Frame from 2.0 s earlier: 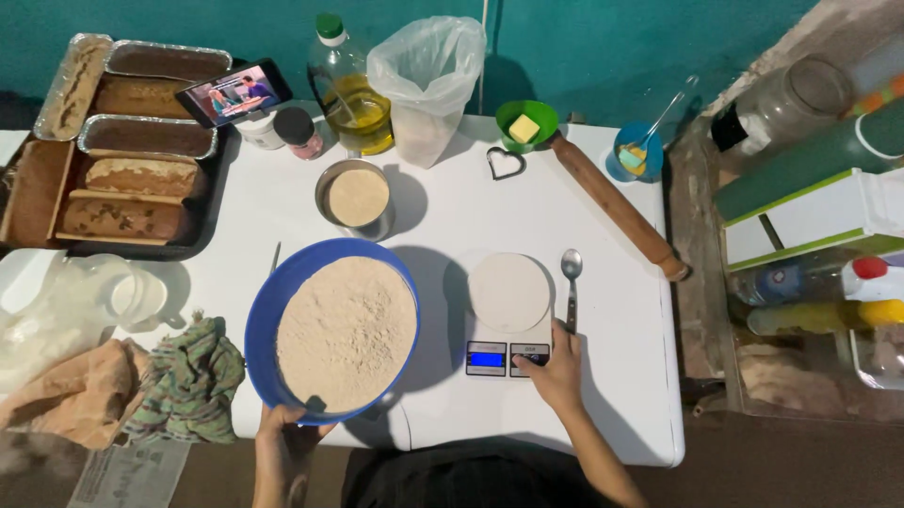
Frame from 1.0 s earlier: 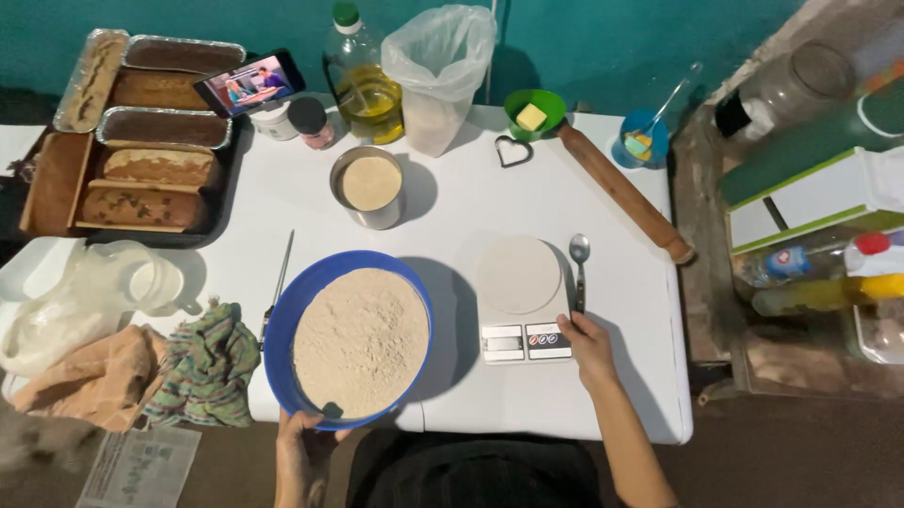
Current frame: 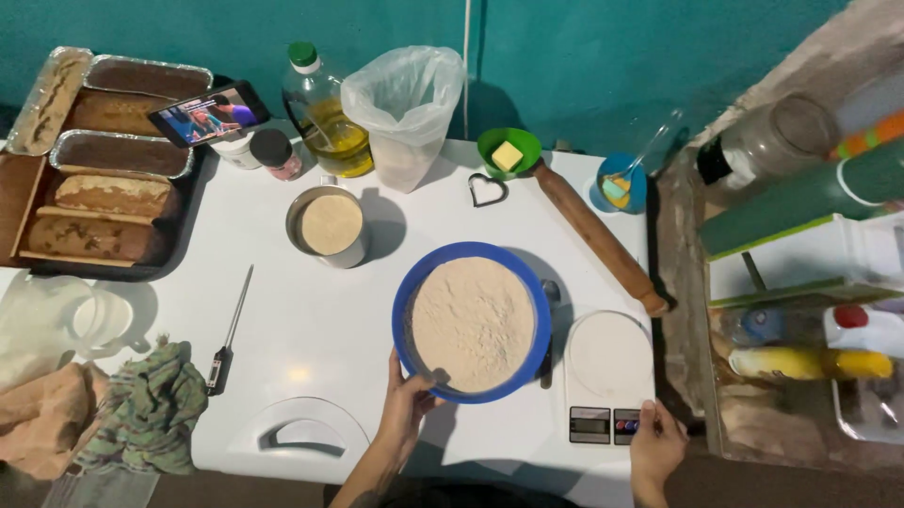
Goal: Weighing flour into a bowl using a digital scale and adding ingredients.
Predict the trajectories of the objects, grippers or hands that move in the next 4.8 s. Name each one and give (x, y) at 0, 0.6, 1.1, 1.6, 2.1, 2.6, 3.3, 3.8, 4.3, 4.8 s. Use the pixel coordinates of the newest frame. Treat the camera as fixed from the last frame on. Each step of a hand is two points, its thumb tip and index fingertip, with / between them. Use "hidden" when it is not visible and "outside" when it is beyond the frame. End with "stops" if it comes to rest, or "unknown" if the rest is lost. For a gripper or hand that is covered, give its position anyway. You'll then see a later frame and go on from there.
small black heart-shaped dish: (486, 190) (486, 190) (488, 208) (496, 279) (482, 307) (486, 299) (473, 280) (476, 275) (477, 280) (485, 286)
left hand: (428, 379)/(401, 343) (407, 363)/(389, 349) (382, 348)/(365, 326) (472, 282)/(486, 263) (468, 304)/(476, 285) (471, 294)/(481, 265) (453, 270)/(471, 247) (456, 269)/(473, 249) (463, 286)/(479, 258) (469, 295)/(482, 262)
right hand: (647, 403)/(654, 401) (479, 217)/(516, 193) (488, 231)/(505, 197) (518, 300)/(497, 253) (503, 312)/(470, 301) (504, 315)/(500, 268) (466, 328)/(477, 261) (479, 332)/(473, 278) (489, 321)/(483, 269) (479, 346)/(494, 278)

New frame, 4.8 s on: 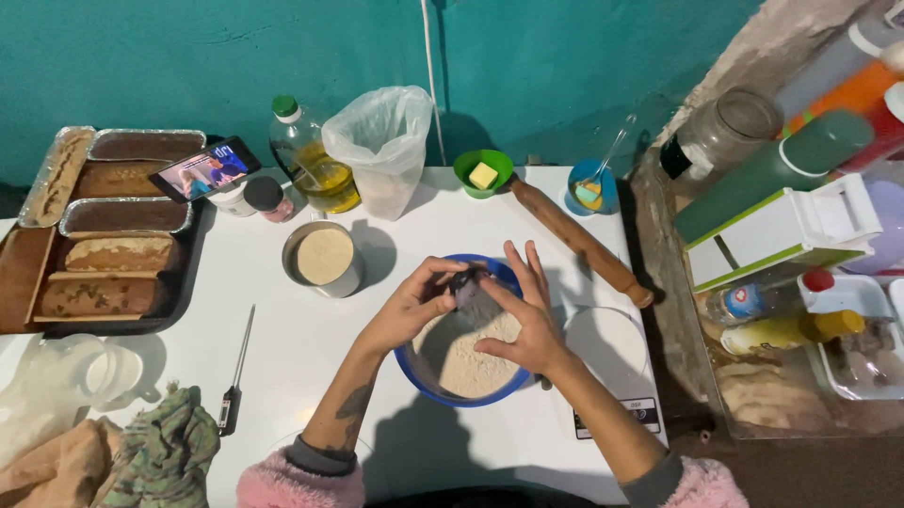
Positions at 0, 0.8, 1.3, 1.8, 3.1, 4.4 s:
small black heart-shaped dish: (468, 288) (463, 280) (464, 281) (460, 276) (458, 278) (436, 307)
left hand: (455, 300)/(464, 269) (456, 301)/(464, 267) (457, 303)/(464, 269) (454, 296)/(454, 260) (458, 296)/(456, 260) (435, 299)/(431, 268)
right hand: (472, 349)/(478, 282) (474, 340)/(480, 282) (451, 338)/(476, 280) (464, 345)/(469, 285) (449, 350)/(467, 299) (489, 336)/(492, 336)

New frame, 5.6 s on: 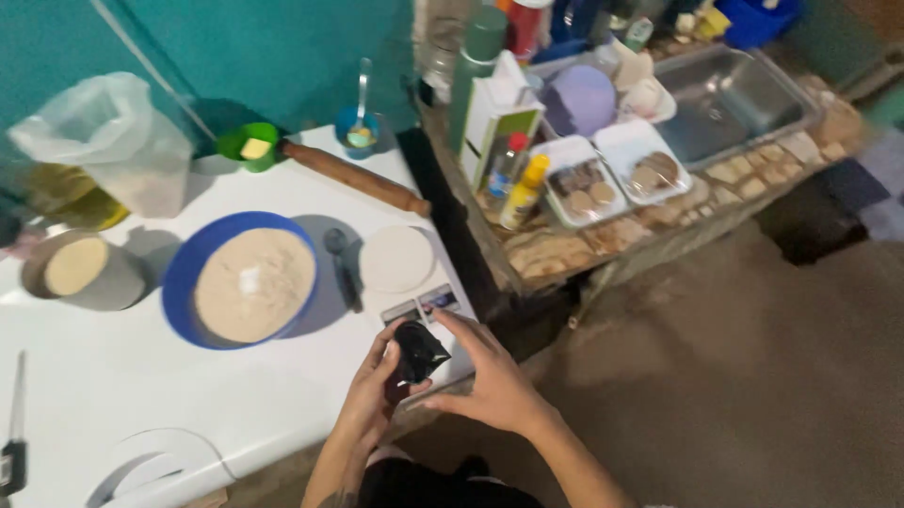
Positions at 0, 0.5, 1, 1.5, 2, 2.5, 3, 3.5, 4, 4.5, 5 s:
blue mixing bowl of flour: (240, 281) (240, 281) (240, 281) (240, 281) (240, 281) (240, 281) (240, 281) (240, 281) (240, 281) (240, 281) (200, 300)
small black heart-shaped dish: (417, 351) (707, 312) (805, 155) (654, 153) (640, 146) (640, 146) hidden hidden hidden hidden hidden
metal spoon with dark handle: (343, 268) (343, 268) (343, 268) (343, 268) (343, 268) (343, 268) (343, 268) (311, 281) (263, 253) (228, 289) (212, 271)
left hand: (392, 343)/(404, 323) (624, 300)/(630, 296) (699, 213)/(695, 219) (641, 253)/(632, 255) (656, 281)/(644, 285) (571, 427)/(564, 417) outside/(439, 498) outside/(266, 495) (122, 393)/(140, 383) (143, 321)/(164, 320) (154, 310)/(165, 293)
right hand: (429, 400)/(439, 313) (660, 341)/(675, 282) (748, 183)/(773, 167) (631, 174)/(642, 165) (657, 133)/(663, 137) (599, 157)/(596, 145) (391, 337)/(381, 317) (318, 296)/(321, 275) (281, 263)/(289, 249) (249, 299)/(252, 290) (236, 279)/(234, 276)

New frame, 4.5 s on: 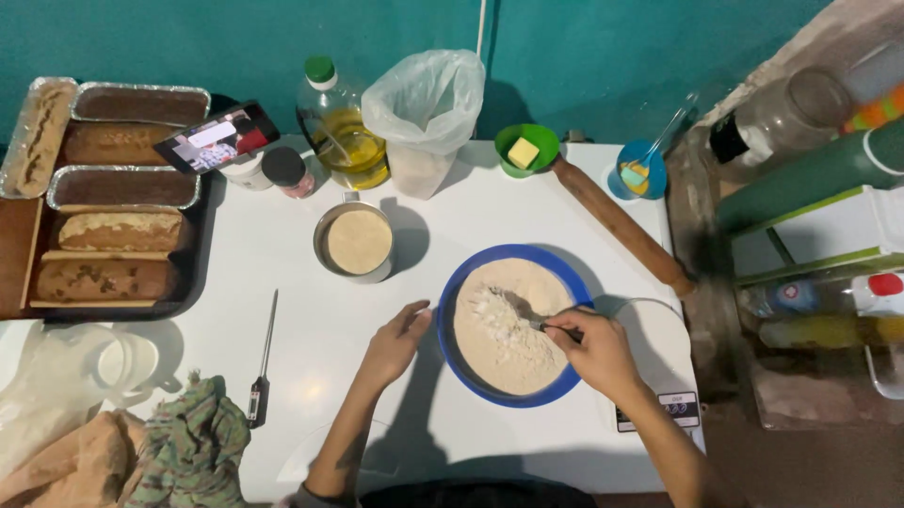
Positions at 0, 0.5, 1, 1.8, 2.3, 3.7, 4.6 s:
metal spoon with dark handle: (540, 320) (527, 292) (516, 333) (529, 336) (550, 291) (512, 306) (494, 336)
left hand: (429, 310)/(427, 302) (438, 299)/(440, 277) (462, 376)/(437, 352) (440, 289)/(441, 273) (431, 317)/(430, 295) (432, 297)/(434, 290) (464, 376)/(441, 363)
right hand: (549, 333)/(550, 322) (540, 305)/(534, 299) (524, 336)/(524, 334) (539, 338)/(534, 334) (559, 296)/(551, 296) (525, 307)/(520, 302) (495, 341)/(498, 337)

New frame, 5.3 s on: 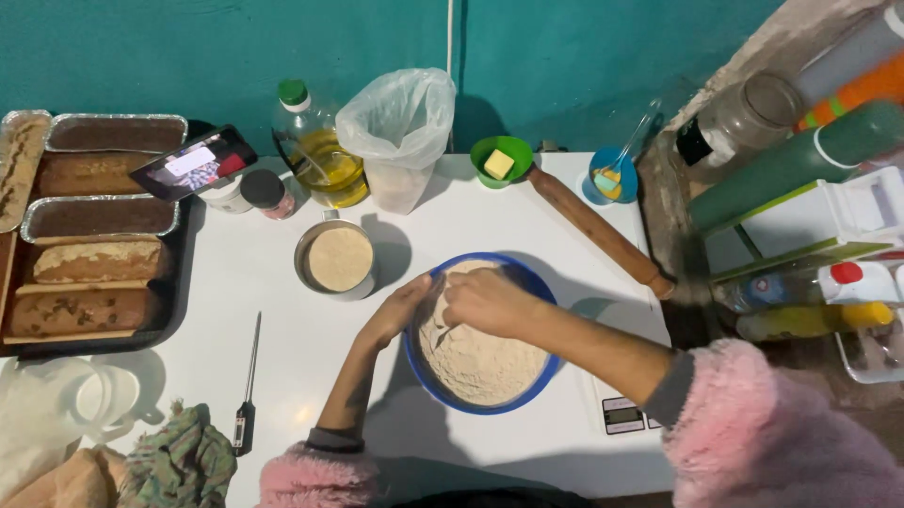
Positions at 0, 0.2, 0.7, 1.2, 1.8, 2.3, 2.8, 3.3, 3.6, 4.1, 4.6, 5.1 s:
blue mixing bowl of flour: (482, 333) (484, 332) (478, 325) (477, 324) (481, 318) (480, 325) (486, 327) (489, 325) (487, 327) (479, 319) stops
metal spoon with dark handle: (445, 327) (480, 269) (496, 356) (494, 310) (481, 323) (494, 271) (482, 342) (493, 300) (479, 270) (490, 350) (498, 326) (492, 329)
left hand: (426, 280)/(436, 280) (425, 293)/(431, 281) (426, 360)/(418, 343) (454, 381)/(429, 359) (410, 292)/(420, 282) (417, 287)/(425, 274) (428, 357)/(421, 340) (412, 283)/(413, 273) (433, 276)/(439, 269) (419, 347)/(414, 334) (422, 387)/(410, 374) (387, 440)/(393, 430)
right hand: (458, 317)/(457, 315) (498, 269)/(494, 265) (499, 362)/(504, 362) (499, 313)/(496, 317) (491, 326)/(486, 322) (506, 271)/(500, 271) (488, 341)/(488, 346) (508, 300)/(497, 299) (492, 268)/(491, 268) (496, 349)/(495, 350) (499, 334)/(498, 336) (494, 335)/(492, 324)

